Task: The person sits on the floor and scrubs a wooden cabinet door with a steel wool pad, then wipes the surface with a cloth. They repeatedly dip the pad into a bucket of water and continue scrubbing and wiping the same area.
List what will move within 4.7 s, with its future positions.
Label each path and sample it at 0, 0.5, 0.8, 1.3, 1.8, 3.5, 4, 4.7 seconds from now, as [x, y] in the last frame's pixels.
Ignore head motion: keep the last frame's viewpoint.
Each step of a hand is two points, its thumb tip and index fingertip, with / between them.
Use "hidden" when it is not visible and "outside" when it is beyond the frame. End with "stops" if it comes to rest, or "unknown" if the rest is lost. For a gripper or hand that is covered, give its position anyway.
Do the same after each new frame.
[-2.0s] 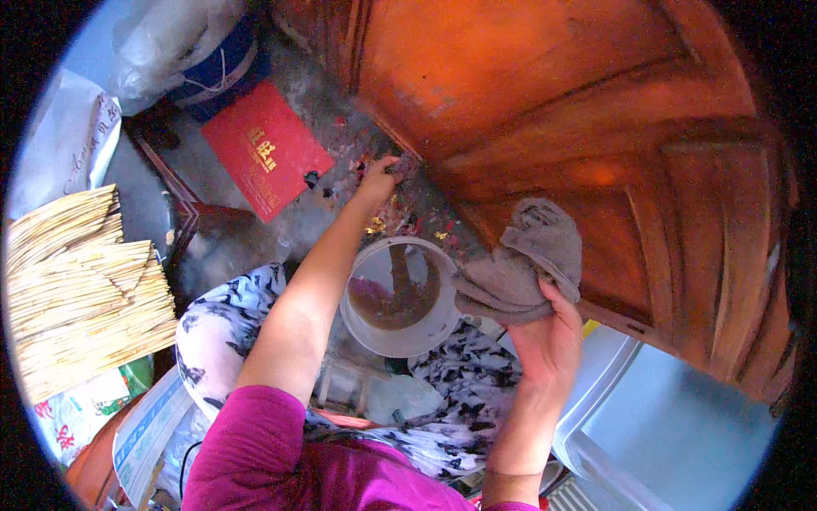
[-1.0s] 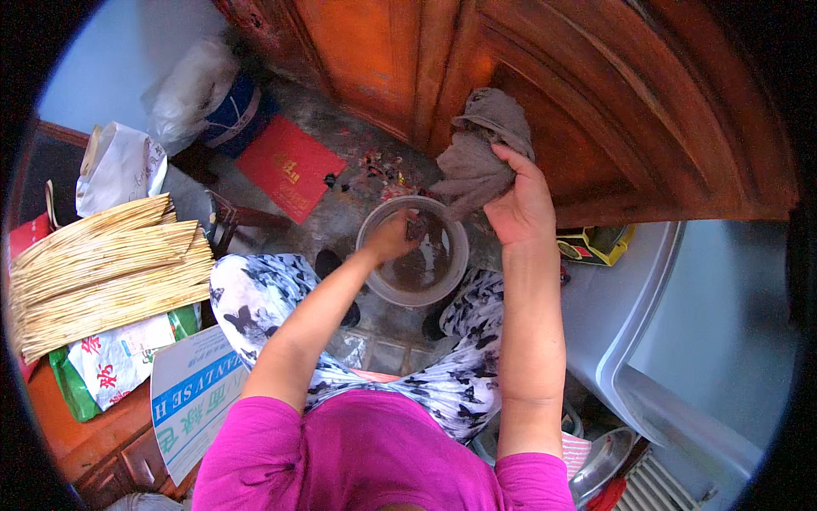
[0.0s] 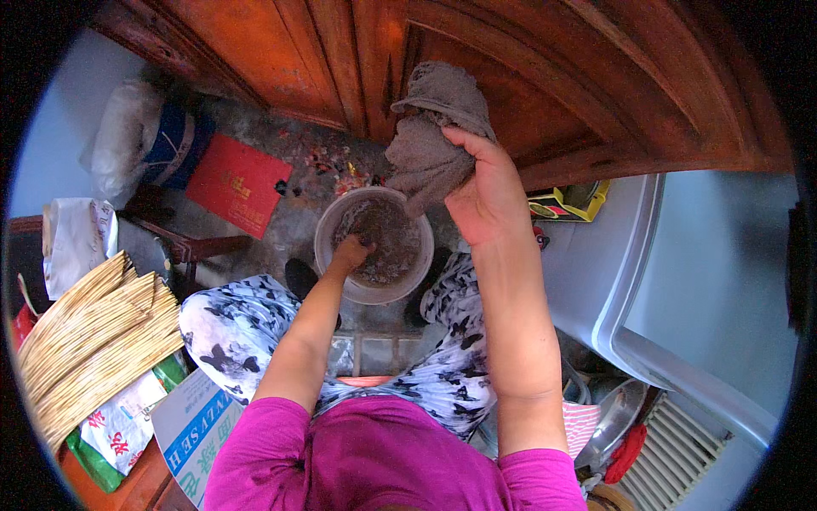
steel wool pad: [366, 239] [369, 251] [371, 259] [372, 255] [373, 252] [364, 230] [375, 247] [386, 236]
grey-brown cloth: [437, 133] [437, 135] [447, 128] [450, 129] [454, 131] [453, 138] [463, 136] [472, 140]
left hand: [377, 250]/[369, 240] [366, 255]/[361, 240] [375, 237]/[382, 244] [374, 249]/[369, 229] [378, 233]/[388, 232] [379, 235]/[367, 226] [389, 259]/[384, 242] [381, 256]/[383, 241]
right hand: [450, 127]/[439, 105] [446, 129]/[433, 112] [458, 119]/[451, 98] [458, 127]/[455, 104] [464, 129]/[458, 104] [468, 130]/[459, 109] [475, 130]/[462, 112] [477, 130]/[468, 111]

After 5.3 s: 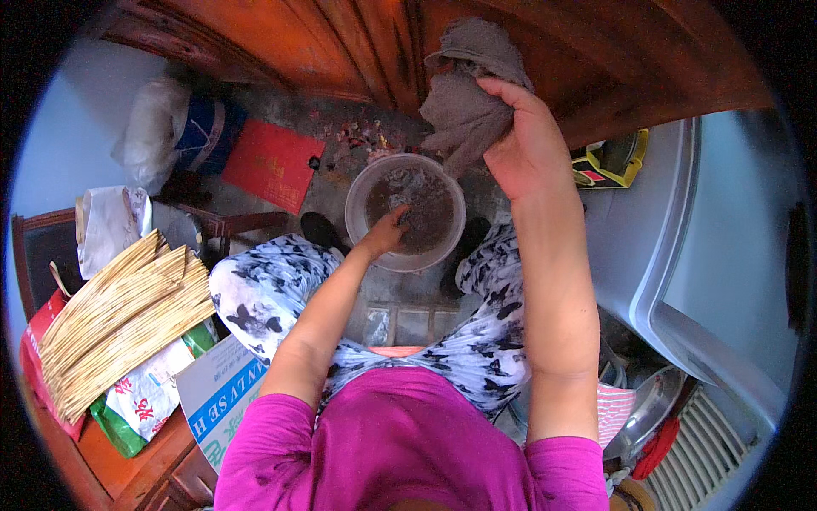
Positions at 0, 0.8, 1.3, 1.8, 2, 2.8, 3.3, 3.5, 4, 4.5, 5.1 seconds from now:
steel wool pad: [407, 218] [417, 193] hidden hidden hidden hidden hidden hidden [400, 218] stops
grey-brown cloth: [470, 91] [472, 117] [437, 159] outside outside outside outside outside [304, 56] [197, 13] [172, 27]
left hand: [414, 226]/[419, 212] [428, 206]/[432, 190] [443, 201]/[444, 179] [398, 222]/[417, 195] [391, 221]/[405, 204] [396, 219]/[405, 210] [404, 224]/[414, 216] [407, 235]/[418, 224] [423, 243]/[434, 226] [419, 248]/[429, 232] [415, 244]/[427, 228]
right hand: [487, 79]/[474, 66] [497, 92]/[475, 87] [457, 137]/[436, 141] outside [302, 5]/outside outside/[224, 10] outside outside [306, 75]/[299, 77] [215, 11]/[201, 17] [183, 16]/[174, 18]

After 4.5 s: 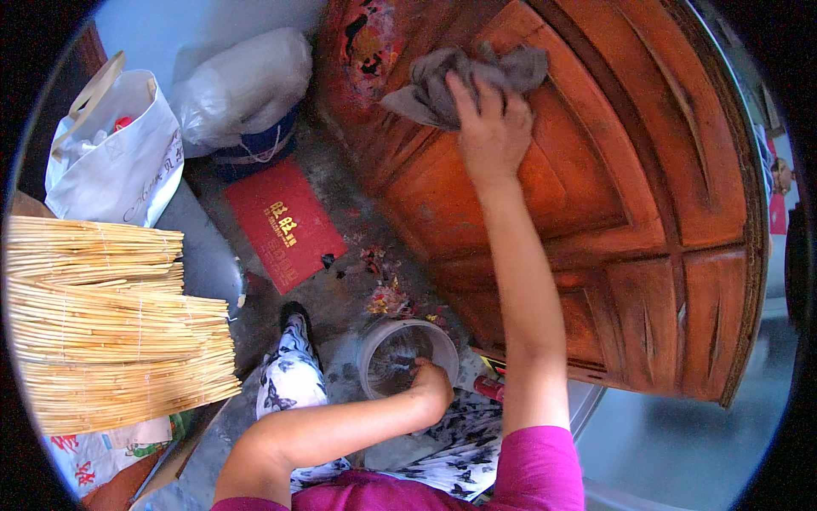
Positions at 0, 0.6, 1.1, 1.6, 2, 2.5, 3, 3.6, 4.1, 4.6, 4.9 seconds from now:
steel wool pad: [405, 367] [415, 368] [423, 367] hidden hidden hidden hidden hidden hidden hidden hidden
grey-brown cloth: [460, 84] [457, 80] [443, 106] [427, 88] [514, 155] [403, 162] [461, 72] [576, 109] [480, 17] [561, 70] [507, 46]
left hand: [427, 400]/[432, 388] [430, 397]/[435, 386] [435, 393]/[440, 381] [435, 394]/[441, 384] [445, 395]/[450, 384] [446, 396]/[449, 385] [442, 398]/[446, 390] [441, 388]/[446, 377] [449, 383]/[448, 374] [438, 394]/[442, 385] [436, 392]/[446, 373]
right hand: [470, 108]/[458, 95] [479, 94]/[474, 81] [454, 108]/[445, 98] [455, 83]/[432, 72] [536, 133]/[502, 107] [411, 125]/[397, 122] [468, 89]/[461, 81] [591, 133]/[591, 112] [513, 29]/[500, 16] [582, 97]/[570, 82] [551, 57]/[535, 46]

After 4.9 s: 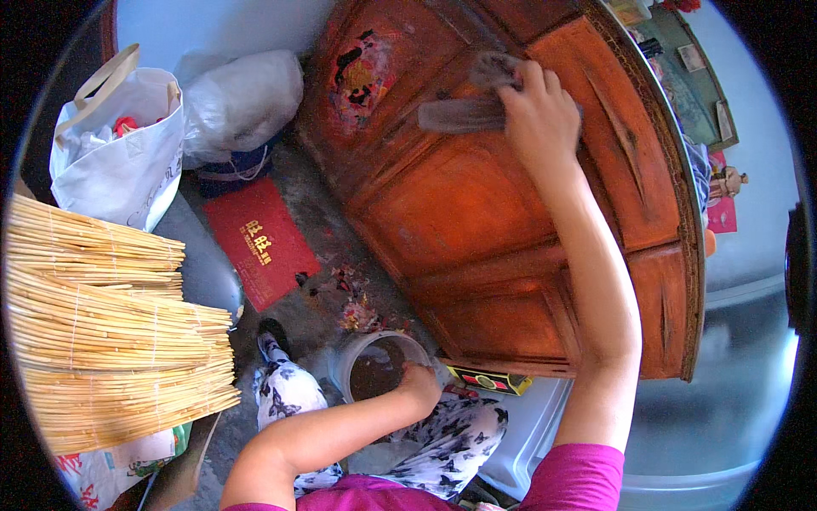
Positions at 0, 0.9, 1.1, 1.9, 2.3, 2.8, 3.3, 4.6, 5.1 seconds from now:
grey-brown cloth: [489, 93] [473, 107] [478, 112] [490, 99] [481, 109] [571, 238] [481, 96] [489, 127] [461, 165]
left hand: [417, 397]/[423, 379] [417, 396]/[420, 385] [418, 394]/[421, 384] [417, 398]/[421, 386] [417, 395]/[418, 386] [422, 396]/[424, 391] [418, 400]/[421, 389] [444, 390]/[427, 391] [407, 408]/[407, 404]
right hand: [524, 104]/[511, 94] [501, 108]/[493, 100] [508, 104]/[499, 97] [514, 100]/[503, 89] [510, 114]/[503, 105] [585, 242]/[580, 224] [508, 96]/[499, 85] [514, 116]/[506, 105] [451, 184]/[454, 177]

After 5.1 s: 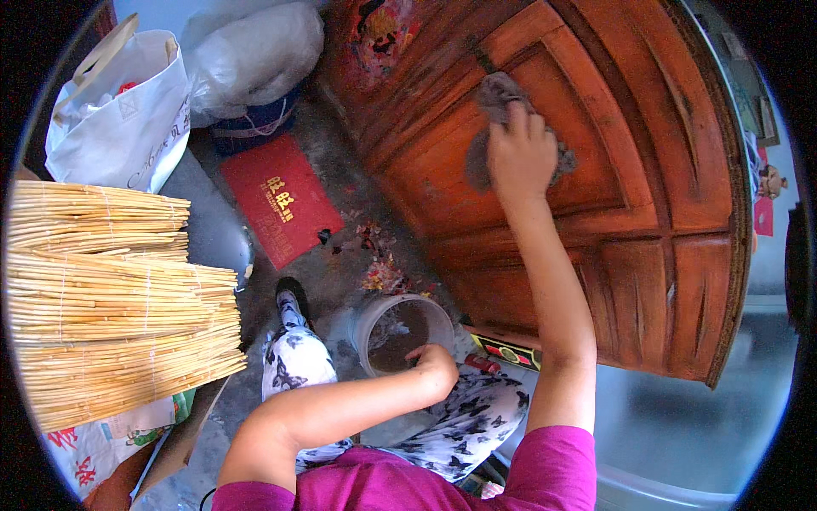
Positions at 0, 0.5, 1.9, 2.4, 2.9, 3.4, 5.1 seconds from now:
steel wool pad: [415, 362] [411, 362] [409, 378] [415, 376] [418, 373] [421, 376] [430, 366]
grey-brown cloth: [503, 121] [429, 221] [383, 150] [461, 154] [414, 188] [416, 110] [408, 116]
left hand: [427, 380]/[427, 376] [438, 377]/[442, 366] [431, 398]/[433, 385] [429, 393]/[436, 381] [436, 391]/[437, 383] [438, 395]/[443, 381] [445, 386]/[446, 374]
right hand: [491, 141]/[495, 135] [448, 230]/[439, 216] [384, 174]/[383, 164] [477, 176]/[467, 160] [401, 191]/[393, 182] [418, 128]/[412, 112] [425, 107]/[418, 96]

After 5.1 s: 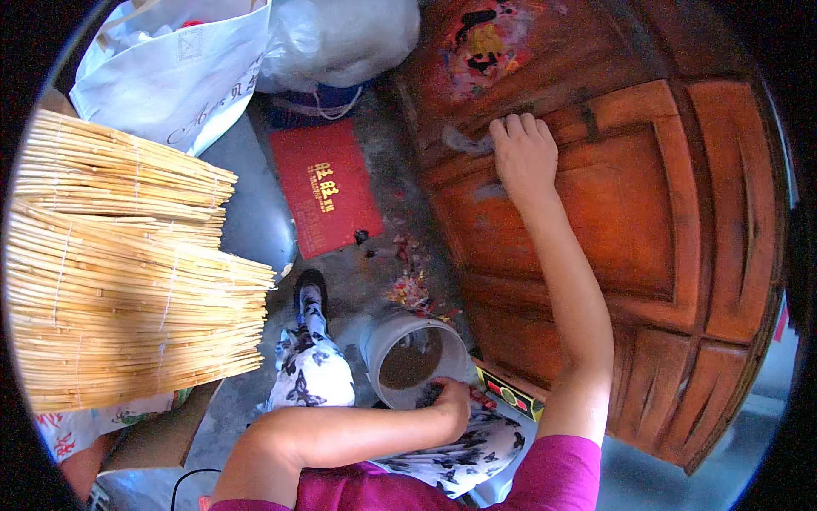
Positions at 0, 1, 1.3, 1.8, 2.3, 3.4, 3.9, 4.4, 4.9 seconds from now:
steel wool pad: [433, 393] [413, 401] [414, 399] [427, 399] [414, 404] [429, 399] [423, 397] [422, 401] [418, 393]
grey-brown cloth: [483, 143] [424, 170] [431, 204] [473, 217] [455, 190] [445, 194] [451, 231] [436, 189] [454, 248]
left hand: [443, 417]/[446, 405] [435, 420]/[437, 406] [425, 418]/[428, 412] [427, 413]/[440, 401] [435, 418]/[432, 404] [443, 409]/[447, 395] [430, 410]/[443, 397] [431, 415]/[442, 403] [429, 411]/[434, 401]
right hand: [502, 139]/[498, 126] [419, 185]/[415, 169] [430, 228]/[430, 214] [471, 235]/[465, 219] [432, 189]/[428, 175] [420, 191]/[414, 179] [436, 232]/[435, 225] [436, 210]/[429, 193] [446, 258]/[447, 253]

